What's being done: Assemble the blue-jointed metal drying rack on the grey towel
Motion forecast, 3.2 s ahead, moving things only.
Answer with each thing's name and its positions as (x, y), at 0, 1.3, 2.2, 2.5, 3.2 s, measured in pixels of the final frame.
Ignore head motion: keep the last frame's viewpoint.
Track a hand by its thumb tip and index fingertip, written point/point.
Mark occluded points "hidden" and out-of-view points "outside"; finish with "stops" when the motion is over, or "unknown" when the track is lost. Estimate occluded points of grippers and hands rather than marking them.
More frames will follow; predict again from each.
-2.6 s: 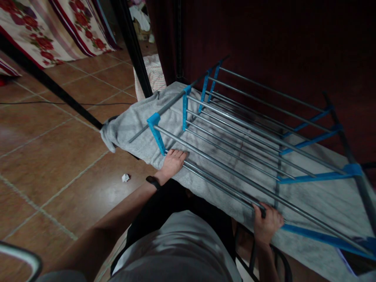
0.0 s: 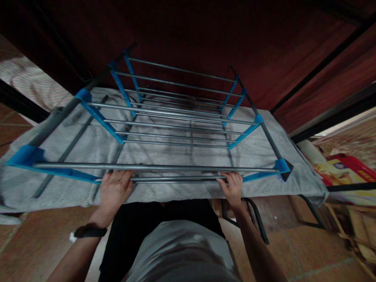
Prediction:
blue-jointed metal drying rack: (176, 125) (176, 125) (176, 125) (172, 141) (163, 141)
silver metal rod: (175, 179) (171, 183) (181, 183) (185, 181) (178, 183)
left hand: (130, 180)/(134, 175) (130, 188)/(136, 179) (93, 196)/(95, 188) (75, 174)/(91, 180) (58, 173)/(90, 178)
right hand: (218, 180)/(221, 176) (220, 183)/(222, 179) (201, 188)/(197, 181) (201, 188)/(197, 181) (105, 192)/(104, 190)

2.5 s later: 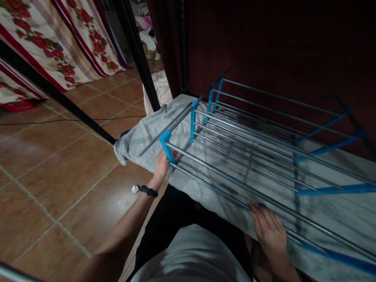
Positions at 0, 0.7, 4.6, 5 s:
blue-jointed metal drying rack: (256, 158) (250, 156) (256, 153) (245, 150)
left hand: (168, 151)/(173, 159) (163, 146)/(174, 157) (168, 154)/(172, 158) (179, 173)/(181, 171)
right hand: (252, 217)/(249, 207) (178, 172)/(176, 170) (229, 166)/(225, 164) (230, 165)/(222, 163)

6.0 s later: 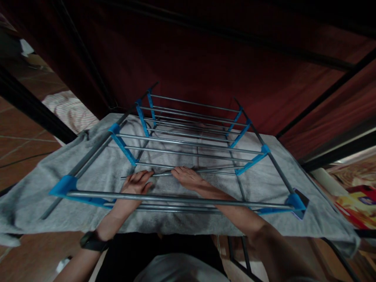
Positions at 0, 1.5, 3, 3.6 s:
silver metal rod: (182, 172) (185, 170) (185, 166) (185, 165)
left hand: (151, 183)/(154, 174) (107, 219)/(114, 213) (136, 162)/(135, 161) (136, 161)/(137, 161)
right hand: (180, 175)/(174, 177) (174, 172)/(176, 172) (175, 166)/(177, 166) (176, 169)/(173, 163)

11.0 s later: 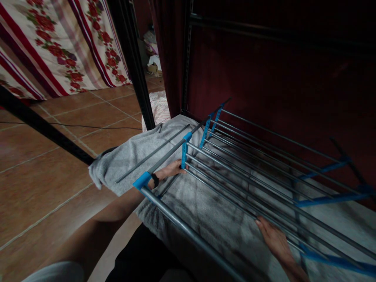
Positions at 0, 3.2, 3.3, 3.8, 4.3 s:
blue-jointed metal drying rack: (246, 188) (249, 215) stops
silver metal rod: (236, 204) (239, 216) stops
silver metal rod: (157, 150) (151, 140) (149, 140) (172, 216) (178, 270)
left hand: (186, 173)/(187, 171) (130, 178)/(126, 182) (125, 187)/(117, 195) (115, 227)/(114, 230) (140, 233)/(146, 226)
right hand: (259, 225)/(255, 221) outside/(191, 277) outside/(186, 278) outside outside

